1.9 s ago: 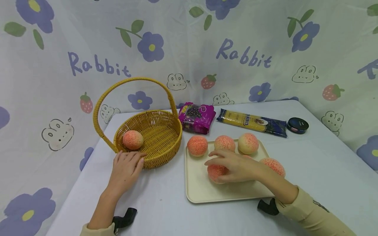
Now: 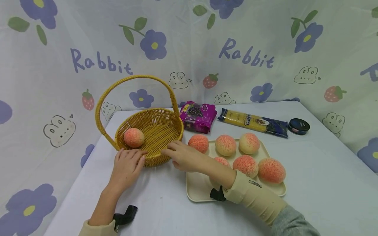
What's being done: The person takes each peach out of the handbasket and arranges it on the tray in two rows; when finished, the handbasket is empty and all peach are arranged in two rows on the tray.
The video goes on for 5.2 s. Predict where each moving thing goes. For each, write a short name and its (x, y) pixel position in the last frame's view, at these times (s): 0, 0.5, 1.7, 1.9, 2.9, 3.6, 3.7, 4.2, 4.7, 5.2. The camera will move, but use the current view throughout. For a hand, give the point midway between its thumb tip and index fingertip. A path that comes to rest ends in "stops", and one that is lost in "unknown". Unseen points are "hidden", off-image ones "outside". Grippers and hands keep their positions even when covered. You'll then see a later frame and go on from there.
pink-yellow peach: (134, 137) (134, 137) (136, 136) (136, 136) (148, 138) (164, 139) (165, 140) stops
left hand: (140, 156) (141, 156) (137, 136) (136, 134) (145, 133) (157, 137) (157, 138) (156, 142) (149, 153) (149, 157)

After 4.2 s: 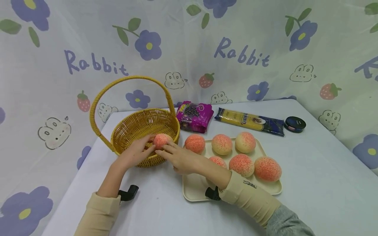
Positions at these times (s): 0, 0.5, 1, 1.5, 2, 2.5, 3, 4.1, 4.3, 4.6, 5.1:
pink-yellow peach: (163, 142) (162, 142) (161, 142) (158, 142) (159, 143) (157, 142) (157, 142) (159, 134) (161, 135) (169, 141) (184, 154)
left hand: (152, 142) (145, 154) (145, 158) stops
right hand: (160, 161) (159, 160) (158, 161) (150, 156) (148, 149) (149, 149) (147, 147) (149, 138) (151, 138) (158, 144) (172, 157)

